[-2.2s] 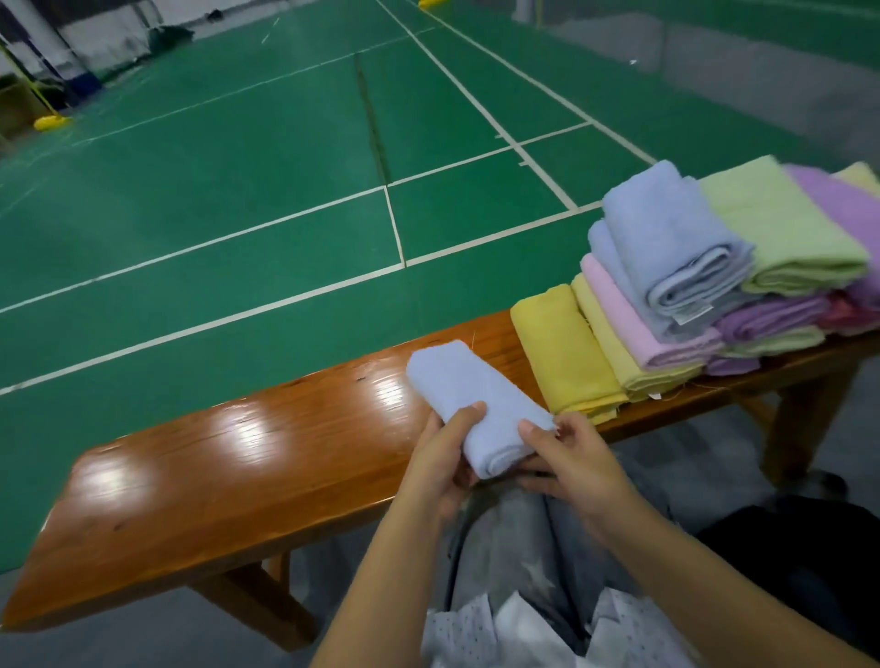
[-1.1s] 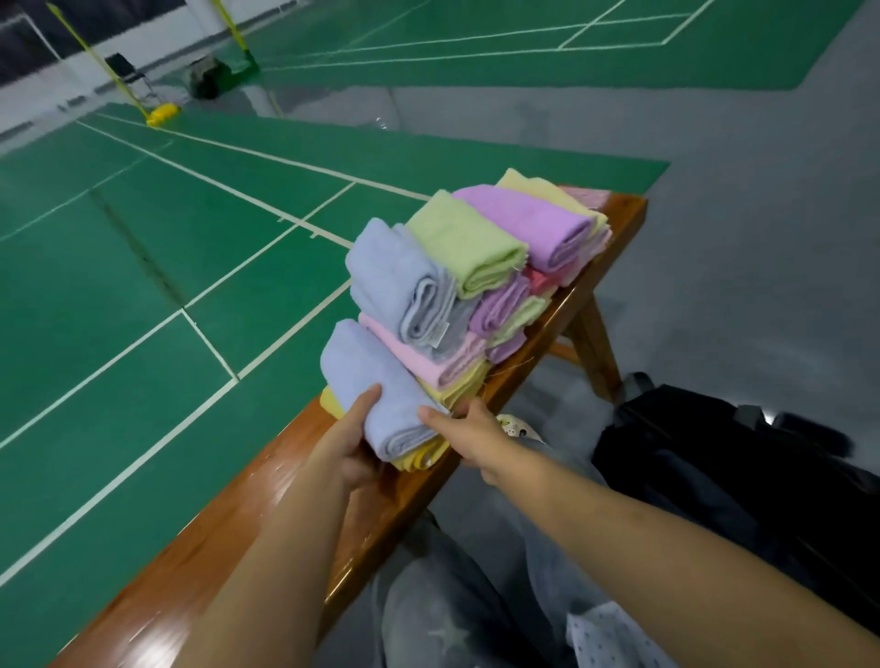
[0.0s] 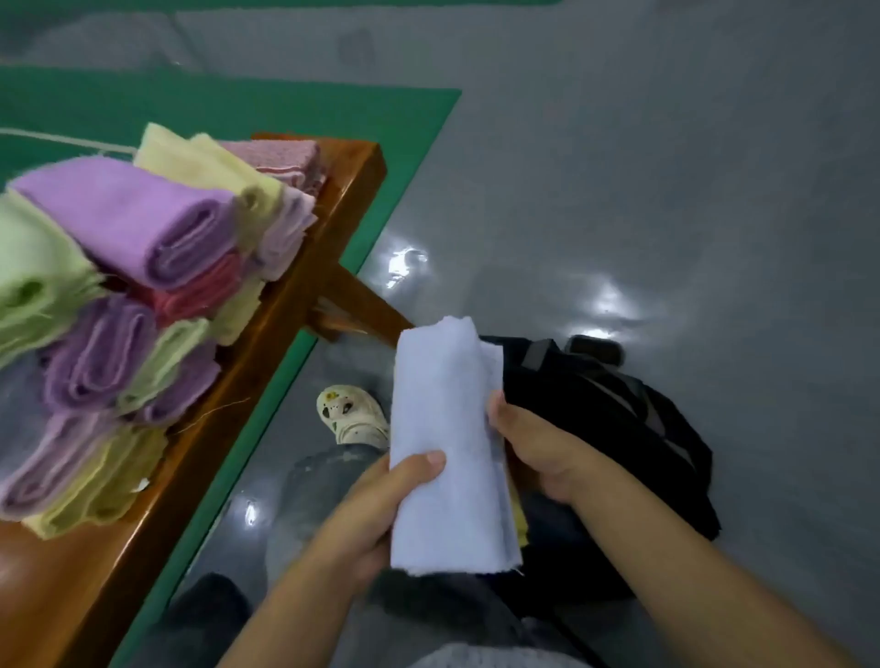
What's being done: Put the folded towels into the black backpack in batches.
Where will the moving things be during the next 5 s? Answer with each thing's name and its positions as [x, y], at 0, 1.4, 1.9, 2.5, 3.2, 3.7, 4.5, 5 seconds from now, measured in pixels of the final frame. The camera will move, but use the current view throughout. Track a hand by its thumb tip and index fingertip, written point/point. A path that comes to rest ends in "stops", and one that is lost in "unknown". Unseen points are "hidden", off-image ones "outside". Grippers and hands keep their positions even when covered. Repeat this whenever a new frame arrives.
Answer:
light blue folded towel: [448, 443] [472, 428] [469, 430] [478, 422] stops
pair of blue-grey folded towels: [19, 410] [19, 410] [19, 410] [19, 410] [19, 410] outside outside outside
black backpack: [605, 448] [547, 447] [542, 444] [536, 447] [536, 428] stops
left hand: [453, 463]/[458, 447] [424, 433]/[411, 423] [427, 435]/[411, 424] [438, 412]/[422, 409] [4, 494]/[39, 505] outside outside outside
right hand: [482, 398]/[443, 403] [470, 425]/[470, 424] [481, 417]/[477, 417] [481, 443]/[489, 451] [53, 528]/[116, 485] outside [16, 309]/outside outside

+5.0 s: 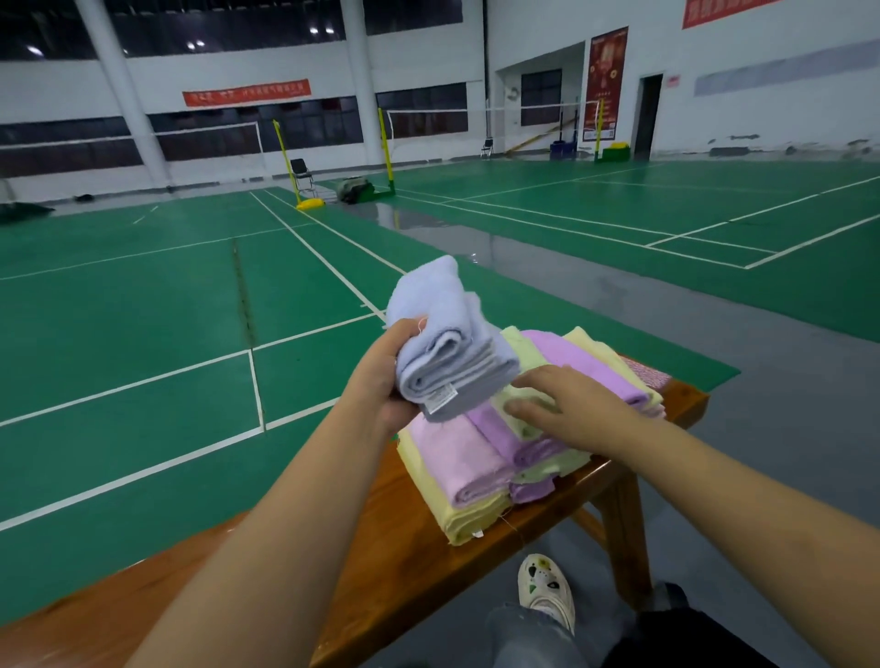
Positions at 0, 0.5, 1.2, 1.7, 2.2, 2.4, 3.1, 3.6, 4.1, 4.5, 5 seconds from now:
pair of blue-grey folded towels: [447, 339] [757, 457] outside outside outside outside outside stops
pink and yellow folded towels: [457, 455] [457, 455] [457, 455] [457, 455] [457, 455] [457, 455] [457, 455] [457, 455] [449, 443] [434, 436] [436, 420]
left hand: [436, 327]/[447, 335] [747, 458]/[755, 471] outside outside outside outside [584, 535]/[594, 534] [426, 462]/[432, 483] [466, 424]/[458, 469] [441, 436]/[437, 452] [419, 420]/[443, 424]
right hand: [505, 404]/[509, 381] outside/[711, 424] outside outside outside outside [585, 610]/[592, 601] [476, 510]/[468, 467] [491, 492]/[481, 457] [474, 458]/[477, 432] [510, 443]/[455, 474]

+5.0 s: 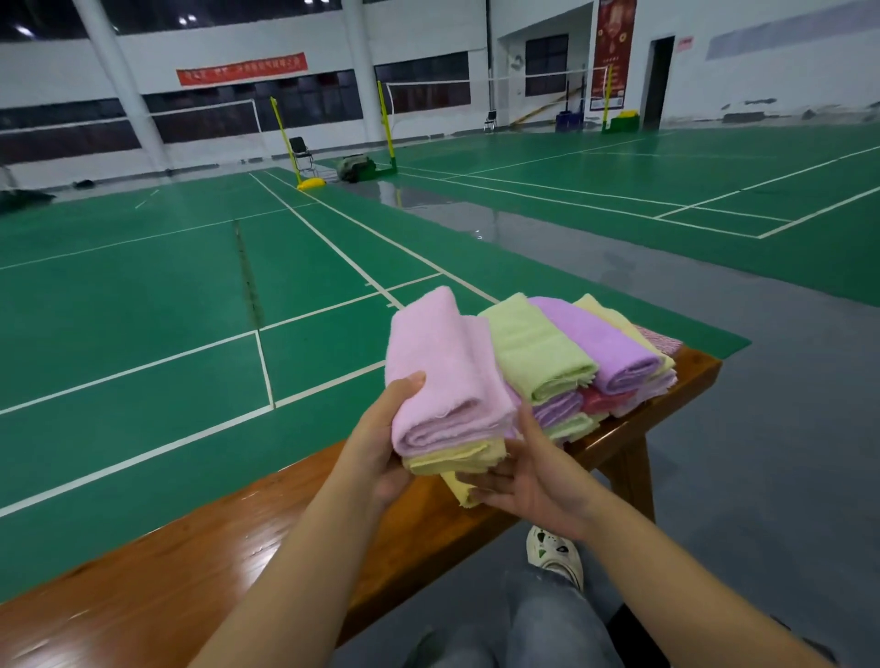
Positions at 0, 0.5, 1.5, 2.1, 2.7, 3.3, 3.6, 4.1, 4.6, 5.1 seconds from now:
pink and yellow folded towels: [447, 379] [768, 547] outside outside outside stops
mustard yellow folded towel: [462, 490] [462, 490] [462, 490] [462, 490] [462, 490] [462, 490] [462, 490] [462, 434] [440, 370] [489, 384]
light green folded towel: [536, 346] [536, 346] [536, 346] [536, 346] [536, 346] [536, 346] [536, 346] [519, 339] [519, 332] [528, 287]
left hand: [429, 380]/[453, 386] [793, 588]/[753, 543] outside outside [803, 643]/outside [466, 465]/[480, 467] [449, 443]/[426, 467] [473, 419]/[450, 444] [446, 373]/[440, 378] [501, 376]/[489, 382]
right hand: [521, 403]/[466, 436] outside/[740, 509] outside outside outside [543, 512]/[540, 508] [513, 405]/[526, 382] [513, 415]/[517, 340] [534, 364]/[530, 333] [531, 260]/[537, 252]

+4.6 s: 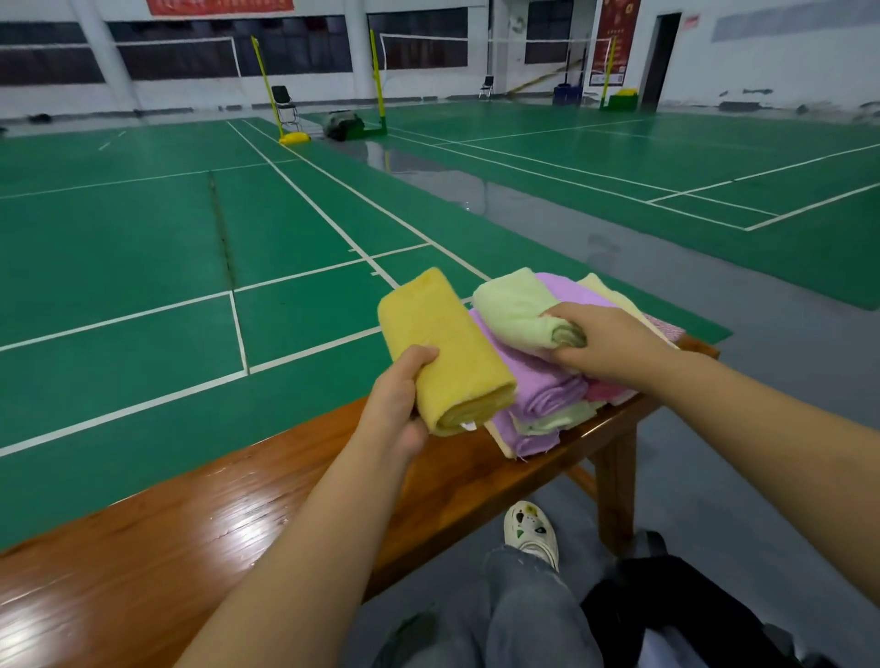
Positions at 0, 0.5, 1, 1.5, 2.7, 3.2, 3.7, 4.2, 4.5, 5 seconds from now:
mustard yellow folded towel: [444, 350] [501, 370] [507, 420] hidden hidden hidden hidden hidden hidden hidden
light green folded towel: [524, 311] [538, 262] [481, 324] [616, 412] outside outside outside outside outside outside
black backpack: [681, 613] [681, 613] [681, 613] [681, 613] [681, 613] [681, 613] [833, 586] [830, 561] [808, 622] [712, 657]
left hand: [445, 353]/[437, 357] [507, 359]/[492, 365] [437, 306]/[512, 326] [596, 389]/[628, 391] [692, 664]/outside [640, 618]/[611, 645] [710, 597]/[711, 611] [754, 569]/[767, 600] [723, 610]/[717, 628] [700, 583]/[710, 609]
right hand: [542, 348]/[539, 313] [551, 230]/[556, 221] [521, 390]/[496, 361] [695, 413]/[651, 402] outside outside outside [701, 659]/[688, 653] outside outside

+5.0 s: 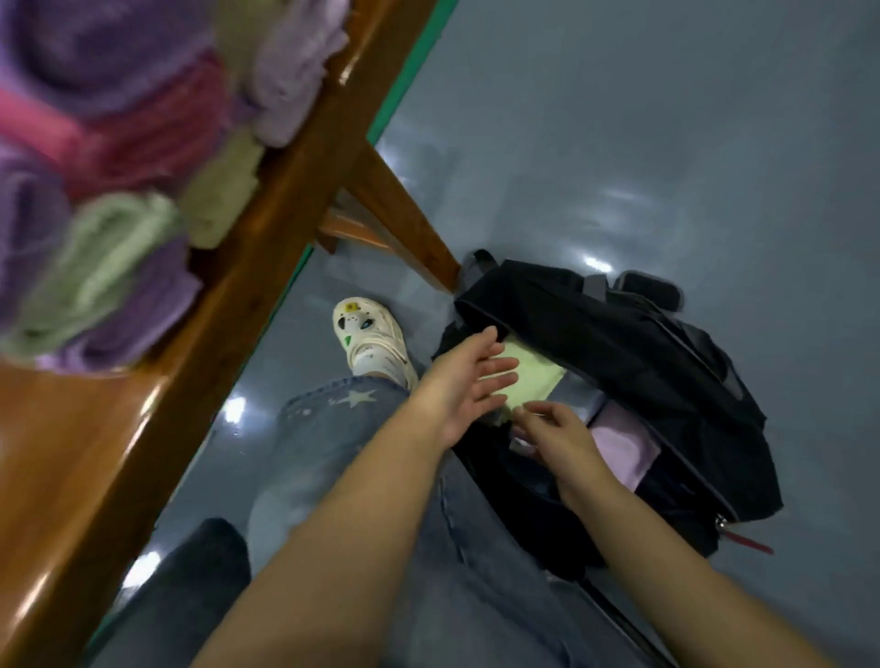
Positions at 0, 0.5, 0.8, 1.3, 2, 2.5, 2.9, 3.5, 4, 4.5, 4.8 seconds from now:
purple and green folded towels: [62, 255] [62, 255] [62, 255] outside outside outside outside [258, 471] [582, 369] [609, 435] [581, 426]
left hand: [494, 330]/[512, 347] [80, 453]/[156, 449] outside outside outside unknown
right hand: [515, 406]/[521, 406] [230, 401]/[231, 400] outside outside [58, 219]/outside outside unknown

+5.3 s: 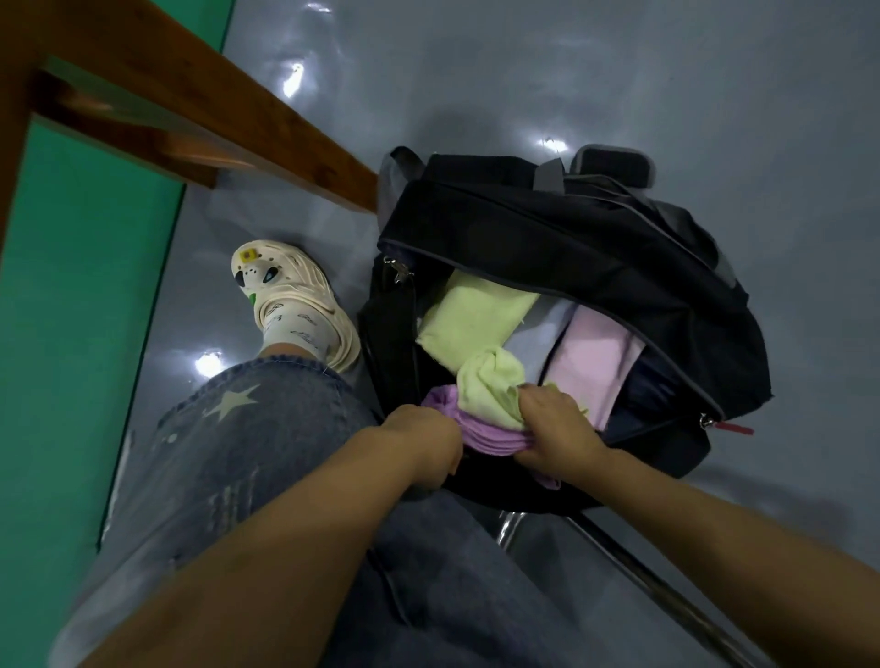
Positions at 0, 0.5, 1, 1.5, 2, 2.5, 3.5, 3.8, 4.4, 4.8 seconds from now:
mustard yellow folded towel: hidden [478, 319] [478, 319] [478, 319] [480, 298] [544, 302] hidden hidden hidden hidden
light green folded towel: [474, 318] [474, 318] [474, 318] [474, 318] [510, 343] [583, 361] [582, 444] [582, 444] hidden hidden
purple and green folded towels: [485, 406] [456, 399] [458, 395] [493, 414] [493, 414] [493, 414] [493, 414] [493, 414] hidden hidden
left hand: [436, 471]/[449, 462] [434, 469]/[451, 464] [436, 457]/[456, 455] [481, 329]/[460, 321] [510, 329]/[472, 302] [576, 349]/[555, 334] [366, 345]/[387, 311] unknown
right hand: [524, 469]/[516, 413] [468, 407]/[477, 379] [478, 445]/[490, 414] [550, 355]/[546, 357] [534, 328]/[529, 331] [590, 311]/[595, 312] [461, 288]/[450, 293] unknown

